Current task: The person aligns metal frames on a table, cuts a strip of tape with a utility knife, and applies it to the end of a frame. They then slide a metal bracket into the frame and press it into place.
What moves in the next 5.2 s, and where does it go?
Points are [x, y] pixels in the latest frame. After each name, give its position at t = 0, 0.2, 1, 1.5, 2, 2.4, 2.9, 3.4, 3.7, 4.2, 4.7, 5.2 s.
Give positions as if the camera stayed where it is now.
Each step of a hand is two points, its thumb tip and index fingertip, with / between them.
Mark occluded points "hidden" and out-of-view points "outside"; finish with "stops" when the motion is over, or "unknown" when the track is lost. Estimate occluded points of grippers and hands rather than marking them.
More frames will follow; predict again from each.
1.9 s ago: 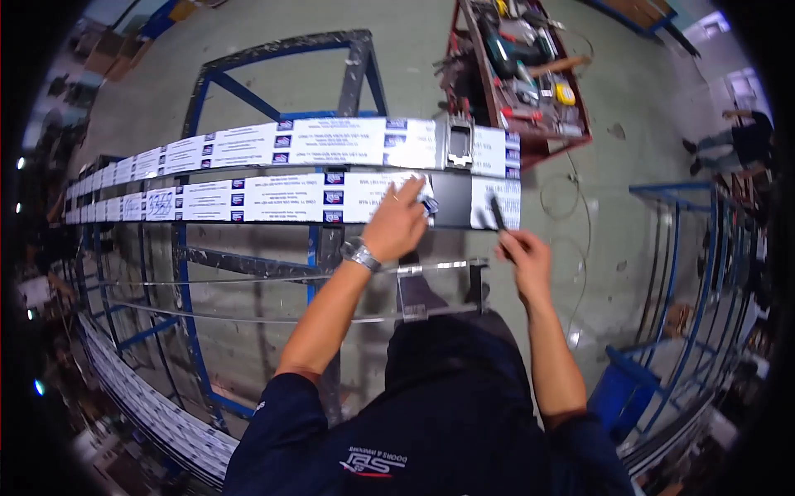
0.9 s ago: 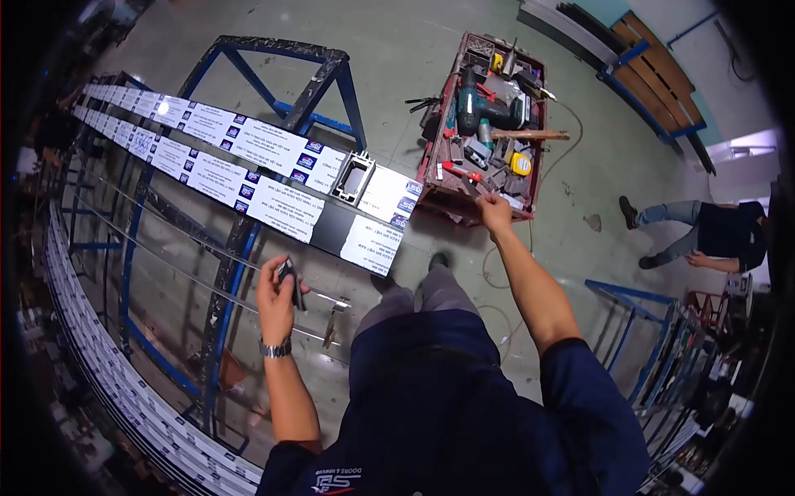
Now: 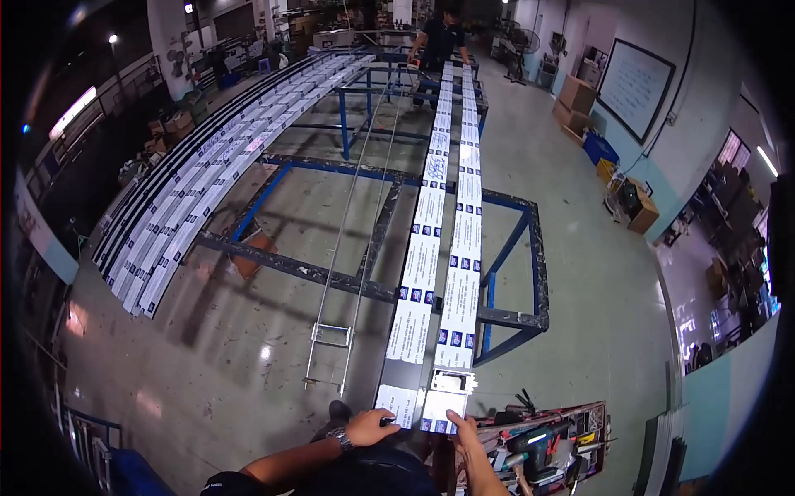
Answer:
long film-covered aluminium profile with bracket: [470, 174] [474, 176] [323, 138] [246, 153] [220, 155] [202, 161] [266, 154] stops
long metal rod jig frame: [370, 174] [370, 174] [370, 174] [370, 174] [370, 174] [370, 174] [370, 174] [370, 174] [370, 174] [344, 177] [353, 182] [366, 226]
strip of black and white protective tape: [399, 416] [408, 428] hidden hidden hidden [158, 312] [178, 339] [333, 425] hidden hidden hidden hidden
left hand: [400, 427]/[391, 415] [422, 434]/[416, 420] [254, 373]/[269, 381] [188, 327]/[193, 338] [180, 313]/[180, 323] [157, 309]/[163, 316] [167, 330]/[173, 335] [238, 364]/[240, 373] [306, 371]/[303, 378] [323, 370]/[316, 370] [316, 363]/[309, 364] [332, 356]/[320, 357]
right hand: [448, 412]/[446, 408] [472, 414]/[469, 409] [277, 376]/[294, 371] [190, 328]/[204, 330] [176, 310]/[195, 316] [162, 297]/[177, 298] [180, 345]/[194, 343] [321, 417]/[349, 423] [377, 405]/[425, 404] [334, 391]/[341, 374] [337, 390]/[340, 382] [369, 389]/[367, 376]

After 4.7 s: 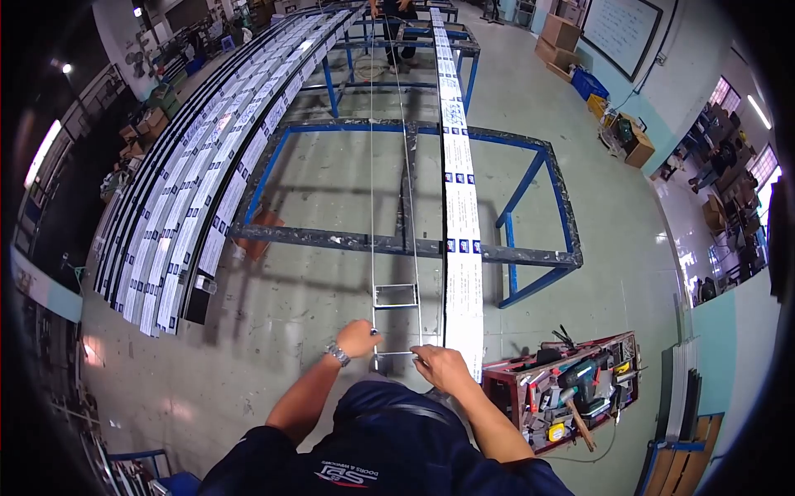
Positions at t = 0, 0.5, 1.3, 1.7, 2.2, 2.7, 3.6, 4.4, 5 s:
long metal rod jig frame: [389, 136] [421, 182] [474, 264] [468, 268] [468, 270] [464, 256] [466, 260] [462, 228] [462, 242]
left hand: [379, 338]/[369, 340] [402, 327]/[387, 331] [450, 366]/[435, 369] [446, 373]/[433, 378] [448, 366]/[434, 356] [449, 364]/[442, 358] [442, 357]/[439, 350] [449, 358]/[442, 347] [448, 358]/[434, 339]
right hand: [416, 362]/[415, 352] [454, 353]/[450, 341] [490, 392]/[488, 382] [483, 397]/[483, 386] [503, 383]/[504, 367] [492, 351]/[481, 346] [494, 337]/[480, 326] [464, 325]/[465, 315] [470, 295]/[479, 256]

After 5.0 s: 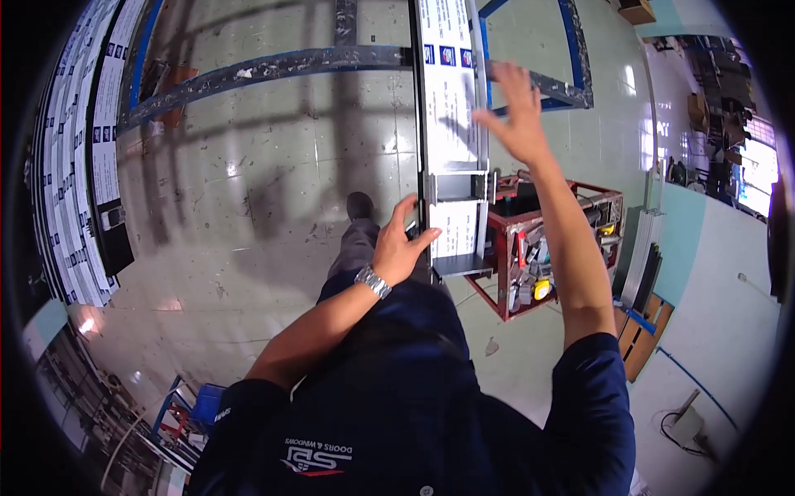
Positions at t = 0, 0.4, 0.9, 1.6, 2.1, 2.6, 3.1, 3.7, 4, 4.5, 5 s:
long metal rod jig frame: [451, 52] [457, 68] [474, 52] outside outside outside outside [470, 75] [466, 79] [440, 41] [449, 51]
left hand: [437, 230]/[412, 197] [439, 229]/[423, 189] [437, 225]/[418, 196] [434, 225]/[419, 210] [435, 214]/[412, 190] [432, 210]/[418, 189] [429, 214]/[408, 196] [444, 284]/[428, 237] [440, 283]/[428, 243] [445, 240]/[417, 203] [438, 233]/[420, 194]
right hand: [464, 134]/[479, 77] [495, 194]/[472, 177] [471, 217]/[476, 185] [466, 225]/[471, 192] [460, 216]/[463, 188] [474, 208]/[479, 209] [474, 205]/[480, 207] [470, 272]/[488, 231] [475, 266]/[485, 229] [507, 213]/[486, 201] [503, 185]/[465, 183]

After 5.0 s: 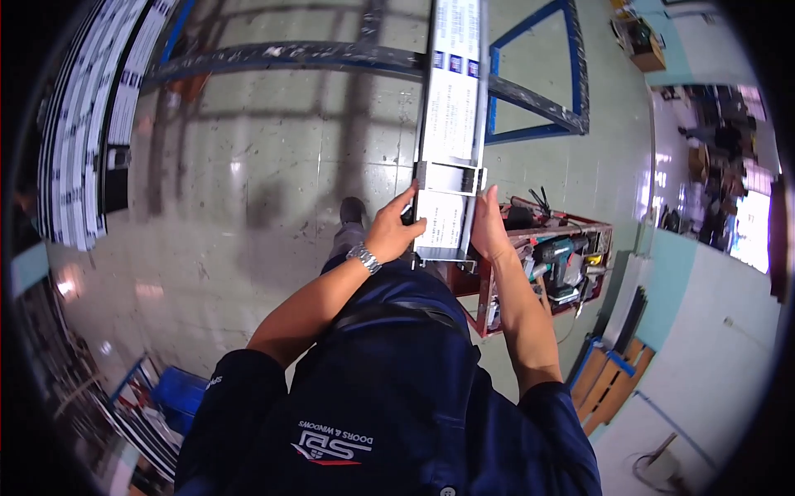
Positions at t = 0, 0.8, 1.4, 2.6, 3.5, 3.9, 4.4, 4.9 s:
long metal rod jig frame: [457, 56] [500, 75] [486, 57] [467, 74] [463, 94] [458, 91] [461, 54] [463, 36]
left hand: [425, 221]/[413, 183] [444, 219]/[428, 182] [420, 199]/[412, 179] [417, 194]/[405, 170] [425, 198]/[413, 172] [420, 199]/[408, 170] [424, 201]/[417, 167] [419, 198]/[413, 172]
right hand: [493, 184]/[457, 183] [538, 283]/[536, 276] [530, 308]/[530, 305] [501, 272]/[502, 267] [516, 258]/[515, 249] [502, 256]/[504, 260] [461, 259]/[465, 261] [480, 217]/[474, 208]

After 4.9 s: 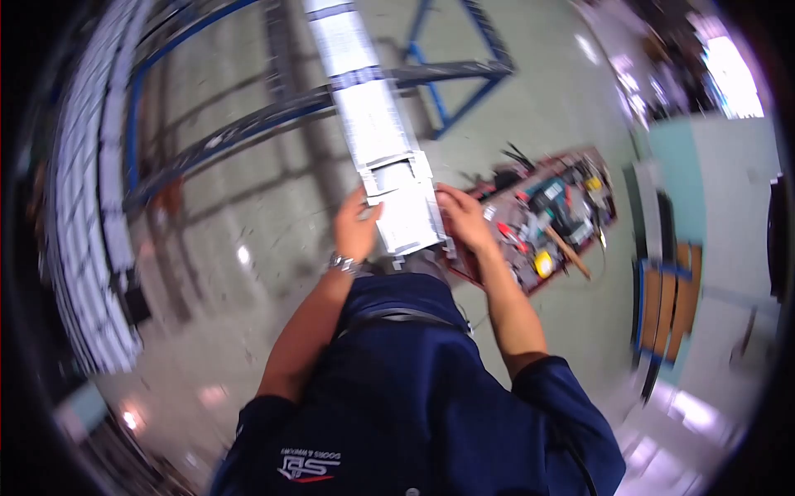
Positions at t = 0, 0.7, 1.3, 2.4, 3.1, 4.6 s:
long metal rod jig frame: [345, 52] outside [334, 1] [360, 77] [367, 83] outside
small aluminium bracket piece: hidden [548, 245] [546, 244] [398, 177] [389, 175] [425, 246]
left hand: [379, 206]/[366, 186] [368, 206]/[359, 193] [361, 204]/[356, 199] [385, 206]/[365, 182] [385, 207]/[362, 181] [404, 262]/[397, 239]
right hand: [442, 196]/[436, 191] [589, 219]/[595, 216] [558, 237]/[555, 229] [423, 190]/[414, 157] [414, 177]/[392, 152] [435, 263]/[428, 231]

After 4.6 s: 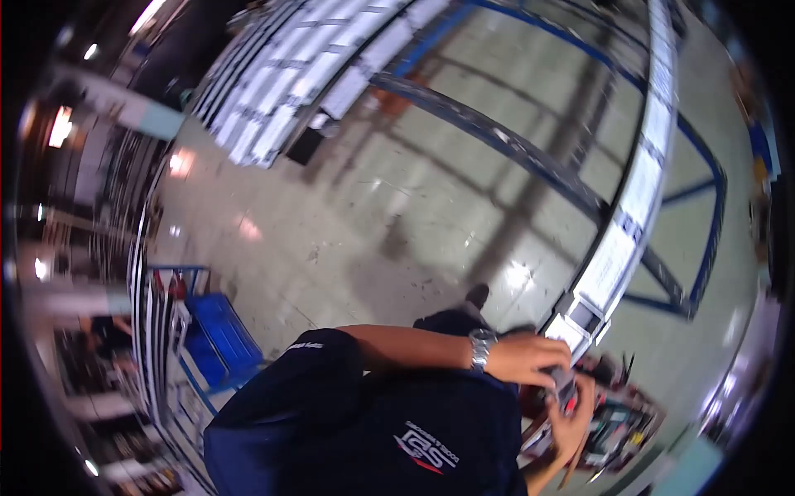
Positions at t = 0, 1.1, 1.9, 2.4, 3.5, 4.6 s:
long film-covered aluminium profile with bracket: [391, 40] [396, 11] outside [416, 36] stops
long metal rod jig frame: [656, 143] [656, 143] [656, 143] [671, 119] [639, 207] [572, 78]
small aluminium bracket piece: [563, 386] hidden [518, 438] [582, 357] [582, 356] [509, 296]
left hand: [549, 385]/[561, 369] [307, 145]/[287, 131] [352, 181]/[345, 148] [545, 344]/[532, 330] [547, 337]/[533, 331] [457, 284]/[455, 280]
right hand: [552, 398]/[570, 378] [513, 404]/[527, 400] [506, 432]/[506, 428] [581, 362]/[581, 354] [588, 360]/[578, 348] [507, 299]/[505, 291]

